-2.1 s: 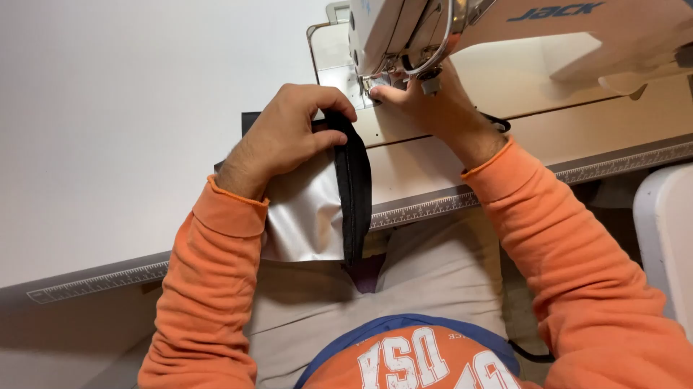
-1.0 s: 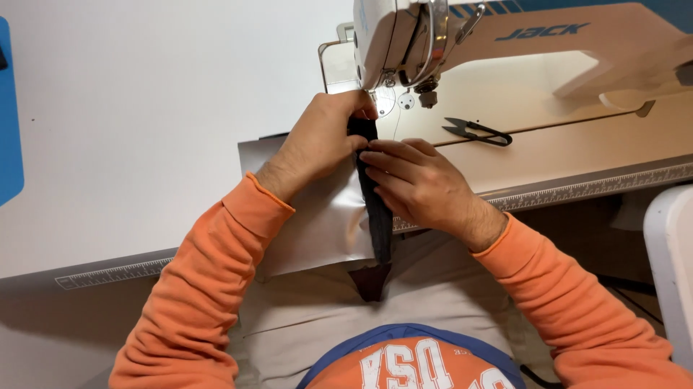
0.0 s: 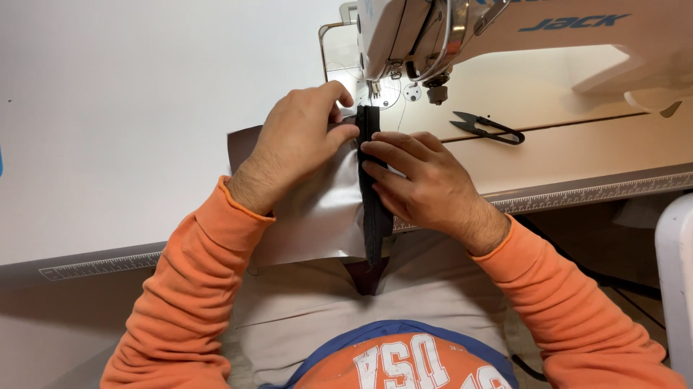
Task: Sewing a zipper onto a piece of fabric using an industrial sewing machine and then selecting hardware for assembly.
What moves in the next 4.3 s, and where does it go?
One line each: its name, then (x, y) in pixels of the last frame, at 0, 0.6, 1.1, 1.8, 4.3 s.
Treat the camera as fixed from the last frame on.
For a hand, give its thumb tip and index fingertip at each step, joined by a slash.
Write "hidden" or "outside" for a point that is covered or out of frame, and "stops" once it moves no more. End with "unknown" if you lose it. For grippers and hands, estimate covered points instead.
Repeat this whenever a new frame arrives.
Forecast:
silver fabric piece with black zipper: (319, 192) (318, 191) (321, 186) (322, 171) (314, 167)
left hand: (348, 132)/(347, 109) (357, 117)/(344, 105) (355, 115)/(348, 102) (357, 99)/(349, 80) (342, 95)/(357, 97)
right hand: (372, 180)/(363, 166) (374, 176)/(365, 159) (376, 174)/(371, 148) (377, 167)/(379, 132) unknown

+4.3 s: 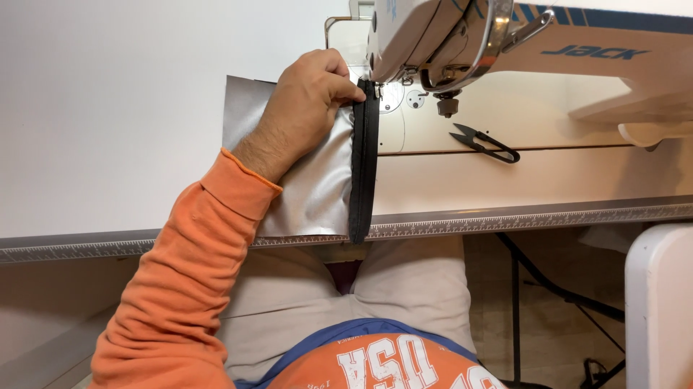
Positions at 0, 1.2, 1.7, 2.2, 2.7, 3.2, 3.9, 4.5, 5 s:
left hand: (346, 90)/(361, 95) (351, 94)/(366, 99) (351, 93)/(366, 97) (357, 95)/(369, 102) (353, 91)/(371, 97) (351, 91)/(370, 97) (363, 98)/(369, 101) (371, 101)/(357, 104) (366, 103)/(359, 108)

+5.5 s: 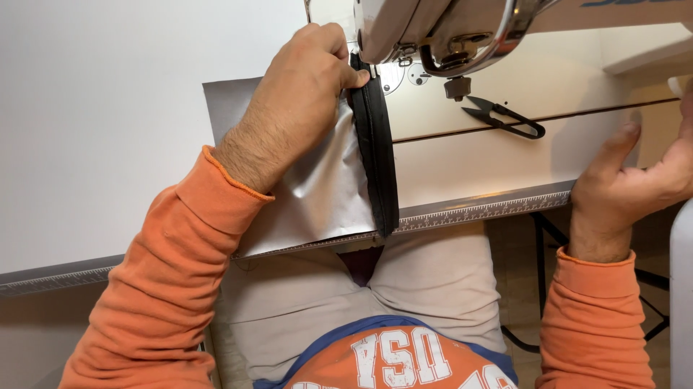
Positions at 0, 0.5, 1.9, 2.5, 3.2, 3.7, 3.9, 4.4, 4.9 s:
silver fabric piece with black zipper: (312, 160) (311, 158) (309, 154) (307, 150) (310, 131) (299, 127) (298, 127) (294, 112) (293, 106)
left hand: (366, 80)/(341, 85) (368, 81)/(338, 79) (304, 97)/(317, 47) (303, 90)/(313, 46) (291, 61)/(302, 26) (356, 128)/(363, 117) (352, 124)/(364, 118) (359, 112)/(361, 105) (365, 115)/(371, 103)
right hand: (641, 117)/(675, 91) (638, 122)/(683, 96) (382, 160)/(384, 134) (377, 160)/(381, 128) (377, 159)/(381, 121) (384, 160)/(386, 132) (382, 161)/(386, 131) (380, 157)/(384, 117) (394, 143)/(392, 119)

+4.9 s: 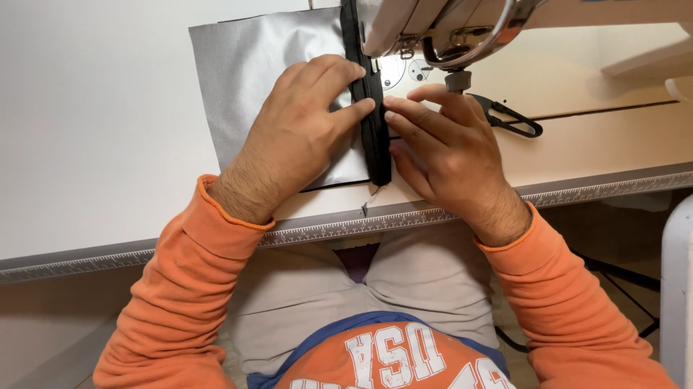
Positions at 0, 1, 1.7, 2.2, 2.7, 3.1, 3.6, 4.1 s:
silver fabric piece with black zipper: (290, 97) (287, 78) (287, 69) (286, 68) (284, 62) (282, 53) stops
left hand: (362, 108)/(369, 96) (350, 101)/(364, 84) (362, 109)/(369, 101) (371, 146)/(373, 118) (385, 149)/(369, 100) (370, 126)/(365, 89) (363, 118)/(366, 97) (364, 119)/(368, 110)
right hand: (390, 137)/(389, 113) (380, 145)/(384, 114) (388, 147)/(388, 128) (381, 152)/(386, 131) (372, 150)/(382, 112) (378, 151)/(389, 118) (382, 154)/(382, 127) (381, 155)/(381, 129)

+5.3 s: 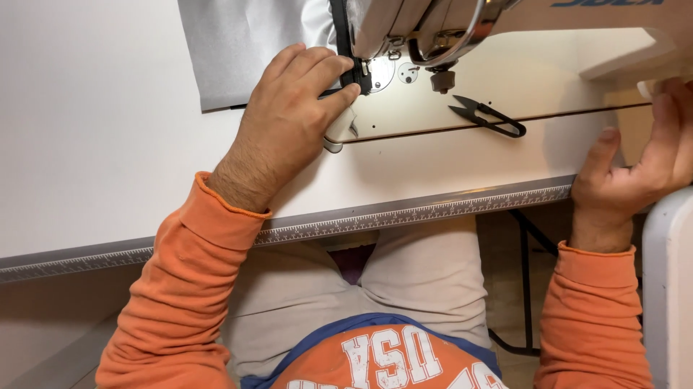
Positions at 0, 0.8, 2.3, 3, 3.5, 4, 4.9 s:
silver fabric piece with black zipper: (269, 41) (254, 49) (85, 152) (148, 177) (146, 170) (214, 171) (231, 199)
black thread snips: (487, 117) (487, 117) (482, 116) (337, 154) (306, 136) (320, 165) (348, 180)
left hand: (341, 87)/(352, 87) (339, 72)/(350, 69) (235, 119)/(223, 103) (276, 119)/(275, 110) (276, 122)/(274, 114) (213, 76)/(186, 43) (299, 84)/(295, 68)

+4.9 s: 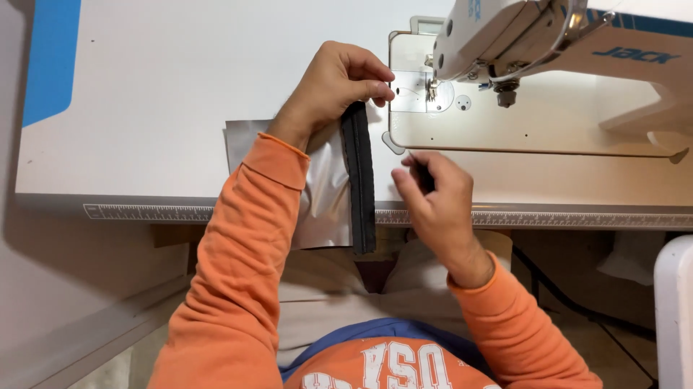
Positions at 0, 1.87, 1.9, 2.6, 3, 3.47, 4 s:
silver fabric piece with black zipper: (316, 178) (341, 216) (345, 222) (377, 242) (357, 211) (342, 256) outside
black thread snips: (420, 173) (522, 119) stops
left hand: (393, 95)/(393, 83) (265, 193)/(296, 201) (272, 210)/(291, 199) (333, 256)/(336, 226) (331, 225)/(325, 212) (328, 232)/(316, 202) (288, 12)/(258, 60)
right hand: (397, 172)/(403, 167) (416, 201)/(404, 190) (410, 199)/(399, 188) (403, 216)/(411, 222) (388, 242)/(405, 216) (390, 205)/(391, 206) (390, 157)/(390, 140)

